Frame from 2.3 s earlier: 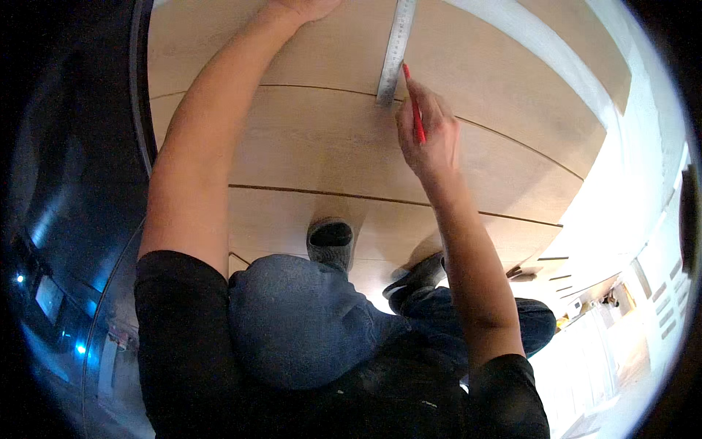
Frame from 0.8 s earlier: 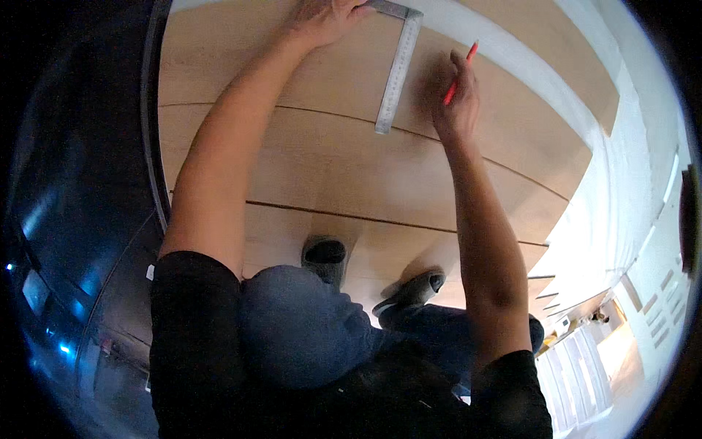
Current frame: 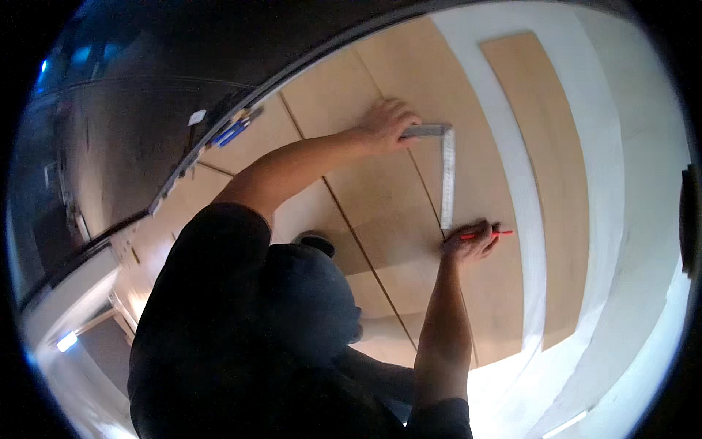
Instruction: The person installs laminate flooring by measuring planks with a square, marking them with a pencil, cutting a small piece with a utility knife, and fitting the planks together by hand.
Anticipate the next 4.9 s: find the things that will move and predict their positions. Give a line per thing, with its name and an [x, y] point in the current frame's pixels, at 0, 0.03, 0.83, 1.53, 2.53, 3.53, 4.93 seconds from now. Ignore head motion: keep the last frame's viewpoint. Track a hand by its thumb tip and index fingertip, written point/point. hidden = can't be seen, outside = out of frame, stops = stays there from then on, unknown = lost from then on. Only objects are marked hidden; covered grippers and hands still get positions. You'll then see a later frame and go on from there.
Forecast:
steel try square: [448, 159] [448, 162] [352, 239] stops
red pencil: [486, 234] [487, 234] [527, 219] [300, 227] [412, 151] [450, 130] [402, 222]
long light-oak laminate plank: [189, 200] [189, 200] [220, 237] [212, 272] [263, 261] [183, 250] [221, 212]
left hand: [411, 139]/[410, 120] [416, 142]/[415, 123] [223, 226]/[207, 222] [239, 236]/[228, 231] [218, 242]/[204, 236] [200, 261]/[197, 247] [273, 229]/[273, 209]
right hand: [475, 226]/[487, 221] [477, 227]/[489, 223] [499, 212]/[512, 209] [298, 208]/[293, 214] [382, 134]/[383, 120] [434, 98]/[433, 100] [399, 225]/[406, 211]

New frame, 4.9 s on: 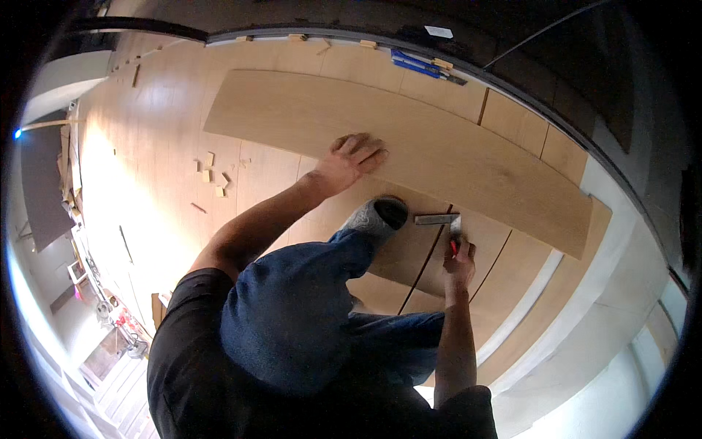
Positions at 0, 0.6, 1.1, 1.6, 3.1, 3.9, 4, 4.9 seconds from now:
red pencil: [453, 246] [512, 243] [507, 244] [501, 242] [496, 242] [488, 243] [490, 240] [483, 238]
long light-oak laminate plank: [422, 140] [378, 134] [364, 131] [368, 131] [364, 130] [445, 154] [436, 151] [434, 144]
left hand: [363, 169]/[387, 154] [265, 138]/[244, 130] [261, 137]/[238, 131] [253, 137]/[234, 132] [255, 136]/[236, 130] [279, 113]/[268, 99] [351, 120]/[355, 99] [504, 198]/[521, 179]
right hand: [450, 247]/[460, 240] [519, 219]/[509, 225] [514, 218]/[507, 222] [507, 222]/[500, 220] [505, 219]/[493, 222] [499, 216]/[491, 218] [496, 214]/[487, 216] [486, 216]/[480, 220]

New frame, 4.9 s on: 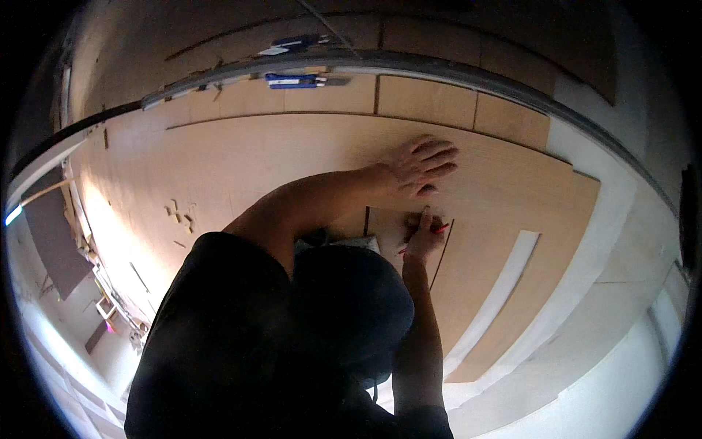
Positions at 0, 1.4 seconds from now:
red pencil: [428, 236] [567, 152]
right hand: [428, 211]/[422, 216] [561, 145]/[560, 150]

